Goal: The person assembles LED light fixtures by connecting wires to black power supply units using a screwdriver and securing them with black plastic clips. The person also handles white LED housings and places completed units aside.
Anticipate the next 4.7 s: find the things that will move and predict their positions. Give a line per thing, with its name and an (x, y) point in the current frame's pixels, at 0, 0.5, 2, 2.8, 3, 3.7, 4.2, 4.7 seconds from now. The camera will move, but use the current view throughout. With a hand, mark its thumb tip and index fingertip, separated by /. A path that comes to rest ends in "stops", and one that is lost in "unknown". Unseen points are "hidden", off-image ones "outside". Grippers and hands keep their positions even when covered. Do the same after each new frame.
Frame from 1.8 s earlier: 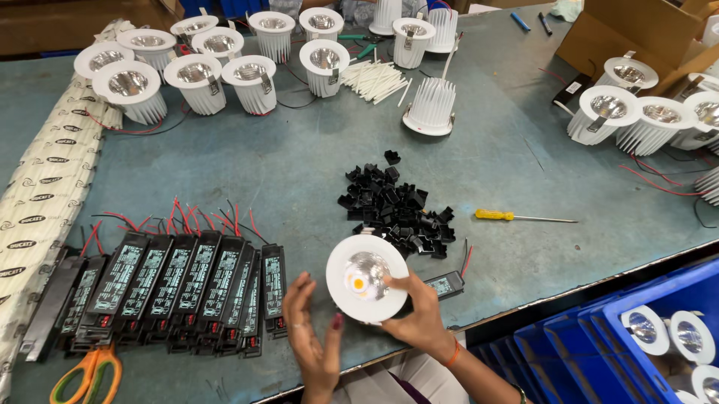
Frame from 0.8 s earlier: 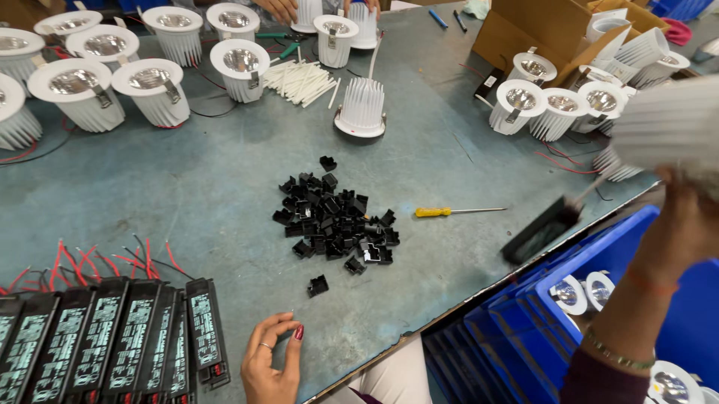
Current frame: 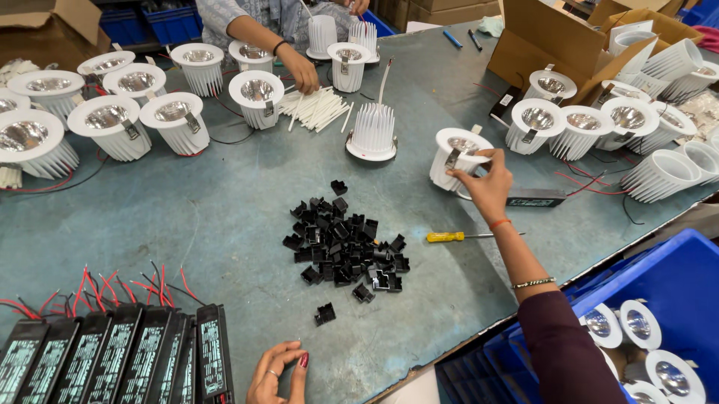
white LED downlight housing: (458, 159) (445, 161) (439, 158) stops
white LED downlight housing: (373, 132) (373, 132) (284, 334) (266, 356) (260, 354) (237, 318) stops
left hand: (301, 363)/(301, 356) (301, 356)/(300, 356) (261, 390)/(245, 373) (229, 346)/(215, 332) (293, 383)/(298, 366) (277, 381)/(295, 354) (305, 361)/(309, 349) (306, 341)/(308, 336)
right hand: (450, 171)/(480, 157) (434, 166)/(461, 129) (273, 381)/(319, 300) outside/(321, 355) (362, 394)/(355, 370) (325, 392)/(314, 381) (342, 333)/(331, 328) (329, 337)/(322, 328)

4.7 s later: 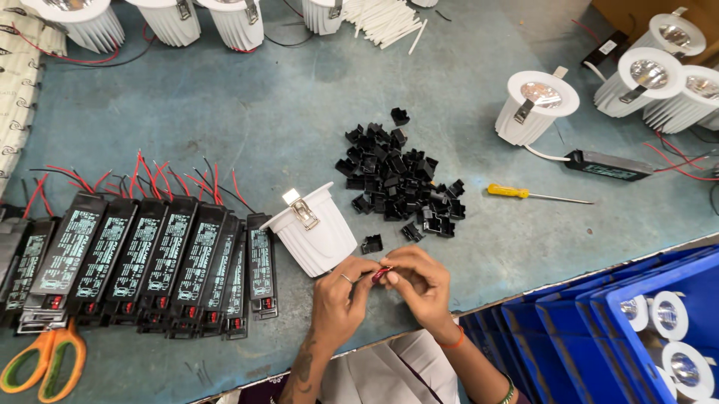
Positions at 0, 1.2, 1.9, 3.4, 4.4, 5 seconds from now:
right hand: (390, 272)/(385, 262) (393, 269)/(388, 266) (389, 271)/(384, 271) (402, 276)/(395, 296) (407, 291)/(409, 286) (405, 281)/(398, 288)

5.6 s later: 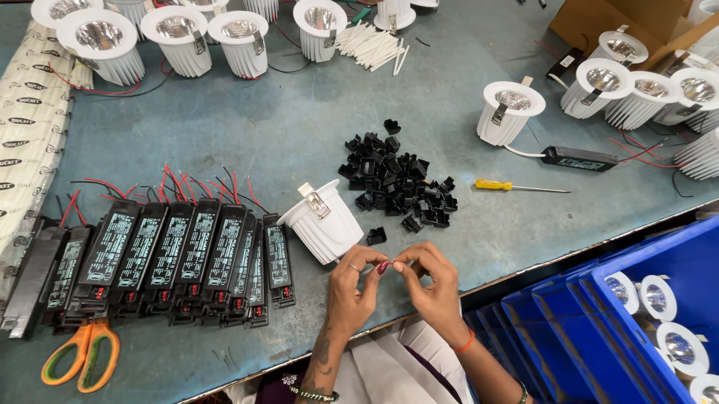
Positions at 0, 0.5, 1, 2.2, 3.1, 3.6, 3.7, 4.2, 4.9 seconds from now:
left hand: (379, 264)/(379, 260) (382, 269)/(387, 263) (380, 268)/(387, 258) (380, 265)/(379, 261) (384, 270)/(383, 266) (383, 268)/(382, 265) (383, 269)/(382, 265) (384, 271)/(384, 264) (391, 280)/(388, 272)
right hand: (396, 263)/(398, 262) (398, 257)/(397, 253) (403, 262)/(395, 254) (405, 260)/(404, 278) (402, 268)/(401, 273) (408, 271)/(411, 267) (402, 272)/(403, 265) (403, 267)/(404, 263) (395, 261)/(392, 254)

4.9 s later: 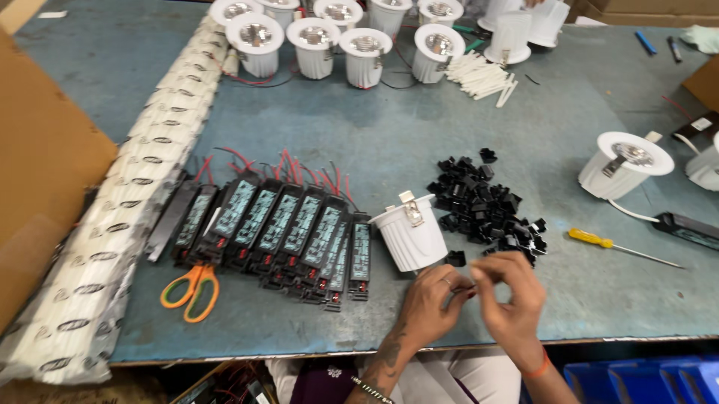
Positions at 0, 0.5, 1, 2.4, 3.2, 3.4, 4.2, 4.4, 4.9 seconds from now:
black power supply unit: (321, 237) (321, 237) (325, 261) (516, 289) (512, 290) (499, 288) stops
left hand: (465, 293)/(463, 284) (465, 298)/(472, 289) (459, 291)/(456, 270) (455, 281)/(456, 276) (460, 279)/(460, 273) (457, 277)/(458, 272) stops
right hand: (477, 274)/(476, 266) (340, 259)/(304, 246) (349, 267)/(314, 255) (471, 286)/(469, 275) (482, 280)/(482, 276) (498, 280)/(499, 280) (500, 259)/(495, 244) (562, 238)/(558, 220) (610, 247)/(612, 221)

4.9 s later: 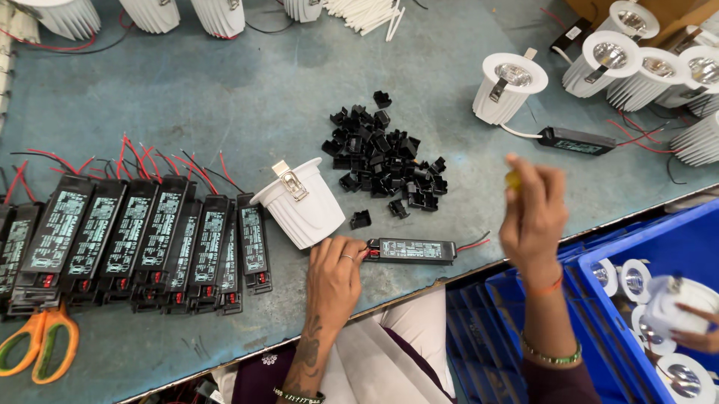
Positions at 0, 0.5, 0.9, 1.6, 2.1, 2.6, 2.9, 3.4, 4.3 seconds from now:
yellow-handled screwdriver: (513, 182) (450, 261) (451, 261) (448, 258) (479, 244) (460, 239) (448, 238) (433, 240) (433, 238)
right hand: (504, 191)/(503, 165) (397, 264)/(393, 234) (398, 263)/(394, 233) (400, 265)/(396, 236) (553, 226)/(499, 258) (526, 208)/(483, 241) (504, 202)/(472, 237) (468, 205)/(454, 245) (468, 198)/(455, 244)

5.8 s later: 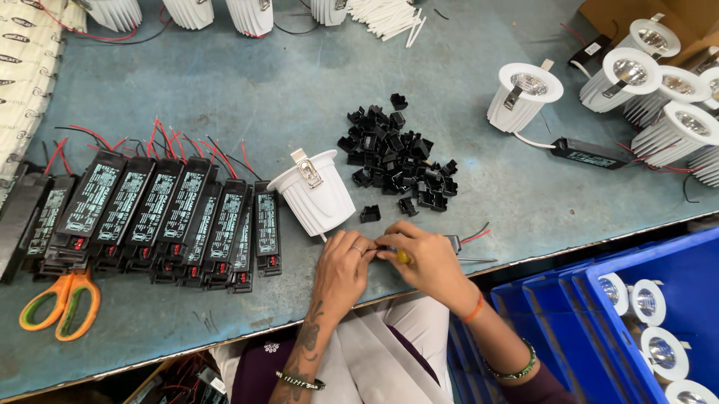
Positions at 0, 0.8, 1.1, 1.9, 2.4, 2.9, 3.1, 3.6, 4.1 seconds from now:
yellow-handled screwdriver: (440, 259) (445, 251) (443, 251) (445, 249) (445, 248) (445, 250) (445, 249) (496, 220) (419, 221)
left hand: (373, 251)/(371, 249) (363, 244)/(366, 237) (363, 244)/(364, 238) (359, 246)/(361, 241) (358, 246)/(361, 241) (359, 251)/(365, 238) (359, 254)/(366, 236) (360, 247)/(366, 237) (362, 246)/(366, 238)
right hand: (382, 252)/(382, 243) (390, 237)/(392, 225) (380, 252)/(379, 227) (384, 249)/(390, 230) (385, 248)/(392, 231) (384, 249)/(393, 234) (383, 250)/(391, 232) (509, 204)/(482, 233) (461, 179)/(444, 223)

